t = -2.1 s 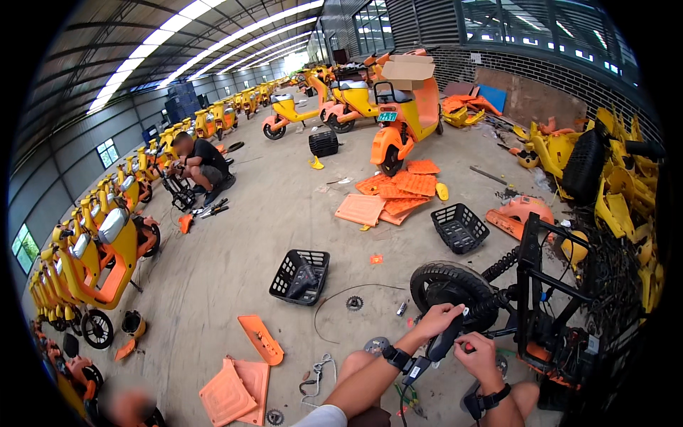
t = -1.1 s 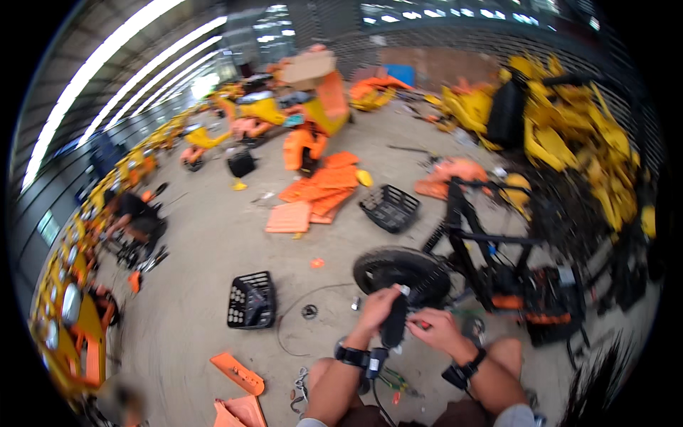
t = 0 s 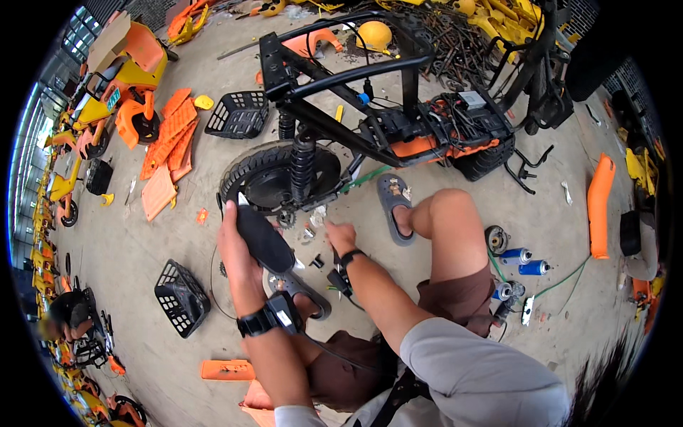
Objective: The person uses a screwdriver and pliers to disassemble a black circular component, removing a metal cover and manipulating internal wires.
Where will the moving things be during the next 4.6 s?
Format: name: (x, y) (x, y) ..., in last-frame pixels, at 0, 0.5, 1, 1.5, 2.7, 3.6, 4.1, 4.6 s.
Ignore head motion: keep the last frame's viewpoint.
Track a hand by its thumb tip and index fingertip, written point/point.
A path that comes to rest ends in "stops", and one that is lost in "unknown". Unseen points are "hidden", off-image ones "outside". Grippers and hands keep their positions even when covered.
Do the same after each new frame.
red and black screwdriver: (335, 252) (371, 295) (356, 268) (337, 211) (310, 233) (320, 220) (321, 218) (313, 226)
black oval lamp cover: (265, 238) (244, 256) (243, 242) (236, 248) (222, 247) (237, 242) (242, 237) (232, 239)
clear LED lamp body with cable: (261, 237) (242, 254) (241, 245) (232, 248) (219, 248) (229, 241) (234, 235) (226, 239)
left hand: (230, 203)/(253, 212) (201, 223)/(229, 226) (205, 216)/(227, 210) (201, 230)/(199, 211) (180, 242)/(193, 231) (210, 223)/(218, 215) (213, 219)/(222, 212) (203, 228)/(213, 218)
right hand: (325, 226)/(327, 235) (375, 271)/(374, 276) (352, 250)/(360, 248) (355, 195)/(358, 194) (329, 245)/(329, 221) (338, 220)/(332, 215) (339, 218)/(336, 201) (341, 231)/(333, 207)

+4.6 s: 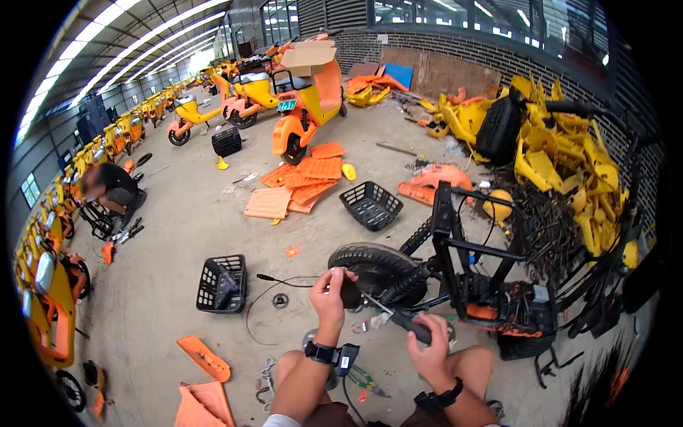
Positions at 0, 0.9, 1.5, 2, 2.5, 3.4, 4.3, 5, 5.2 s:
red and black screwdriver: (402, 320) (408, 319) (398, 319) (403, 314) (408, 312) (413, 312) (397, 357) stops
black oval lamp cover: (349, 291) (349, 293) (336, 291) (340, 290) (342, 291) (336, 292) (377, 315) (387, 325) (386, 324)
clear LED lamp body with cable: (345, 288) (343, 290) (332, 290) (336, 288) (339, 289) (334, 290) (373, 312) (387, 323) (387, 322)
left hand: (338, 271)/(346, 270) (337, 269)/(346, 269) (314, 269)/(325, 270) (318, 266)/(330, 268) (320, 267)/(332, 269) (306, 266)/(321, 267) (358, 301)/(377, 307) (403, 322)/(405, 322) (401, 318)/(403, 321)
right hand: (415, 334)/(424, 317) (424, 331)/(437, 308) (411, 330)/(426, 306) (416, 325)/(435, 303) (421, 322)/(436, 301) (427, 325)/(436, 309) (395, 325)/(388, 323) (395, 326)/(388, 326) (392, 326)/(386, 329)

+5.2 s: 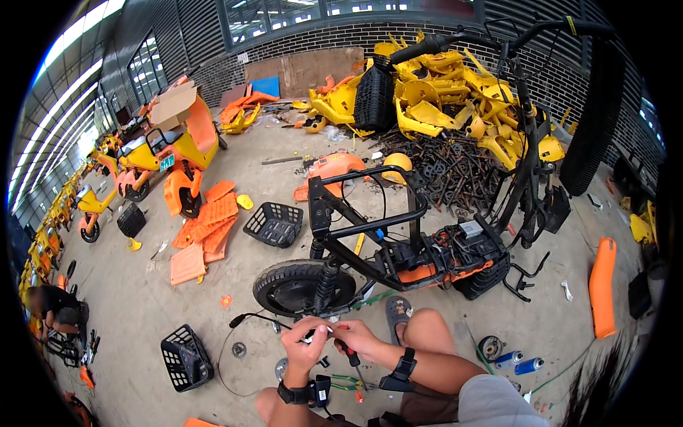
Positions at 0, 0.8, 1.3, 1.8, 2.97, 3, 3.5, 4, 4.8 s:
red and black screwdriver: (351, 355) (353, 361) (355, 360) (356, 361) (376, 378) (383, 380) (394, 388) (330, 313) (323, 333)
black oval lamp cover: (312, 335) (309, 337) (313, 336) (319, 334) hidden hidden hidden (297, 328) (310, 325)
clear LED lamp body with cable: (311, 333) (306, 334) (310, 330) (317, 329) (259, 325) (259, 327) (270, 323) (297, 319) (304, 322)
left hand: (322, 324)/(327, 326) (307, 324)/(316, 327) (310, 319)/(319, 324) (310, 317)/(320, 322) (264, 313)/(272, 322) (263, 314)/(270, 322) (274, 308)/(281, 317) (282, 304)/(292, 304) (287, 300)/(310, 308)
right hand: (328, 331)/(324, 336) (324, 339)/(322, 345) (324, 337)/(323, 344) (330, 336)/(326, 338) (351, 363)/(356, 365) (358, 365)/(362, 367) (379, 370)/(381, 374) (316, 323)/(314, 305) (309, 349)/(309, 333)

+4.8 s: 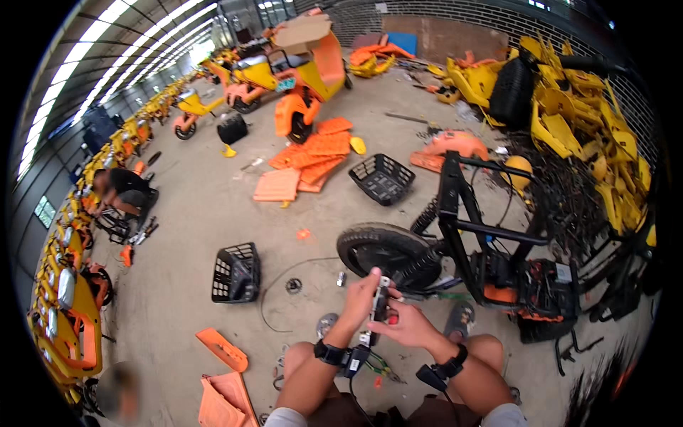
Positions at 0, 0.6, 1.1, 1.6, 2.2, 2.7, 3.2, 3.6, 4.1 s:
red and black screwdriver: (392, 317) (411, 331) (411, 338) (510, 323) hidden hidden (497, 379) (408, 306) (410, 312)
black oval lamp cover: (383, 303) (384, 299) (398, 297) (529, 250) (455, 380) (446, 384) (429, 391) (429, 391) hidden
clear LED lamp body with cable: (379, 298) (340, 301) (340, 299) (322, 287) (324, 288) (342, 296) (353, 296) (345, 293) (354, 292)
left hand: (373, 268)/(391, 285) (302, 262)/(329, 264) (298, 261)/(324, 264) (302, 252)/(322, 258) (312, 255)/(318, 248) (320, 259)/(330, 266) (321, 256)/(337, 272) (314, 257)/(332, 268) (319, 258)/(342, 272)
right hand: (371, 329)/(377, 310) (392, 302)/(385, 297) (409, 299)/(389, 299) (540, 271)/(530, 285) (455, 384)/(459, 383) (466, 378)/(469, 371) (559, 369)/(544, 355) (431, 305)/(439, 301) (427, 317)/(438, 308)

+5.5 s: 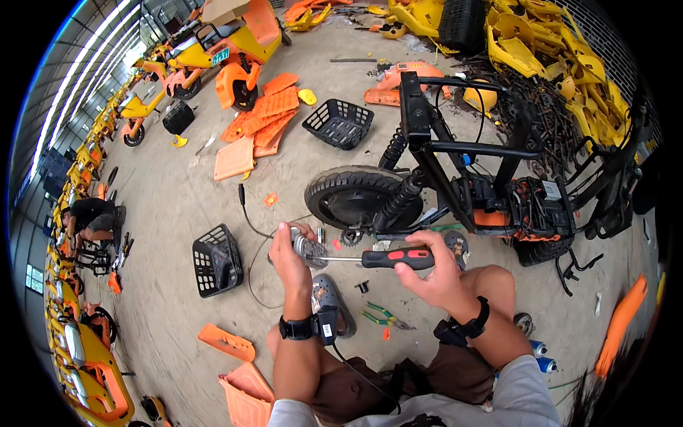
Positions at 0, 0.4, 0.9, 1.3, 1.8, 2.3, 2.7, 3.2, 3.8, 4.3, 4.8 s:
right hand: (400, 266)/(411, 239) (397, 267)/(405, 238) (402, 263)/(404, 233) (396, 270)/(406, 227) (396, 268)/(406, 229) (397, 271)/(405, 226) (400, 264)/(406, 227) (406, 261)/(418, 221) (399, 266)/(410, 224) (400, 266)/(415, 222) (402, 262)/(419, 219)

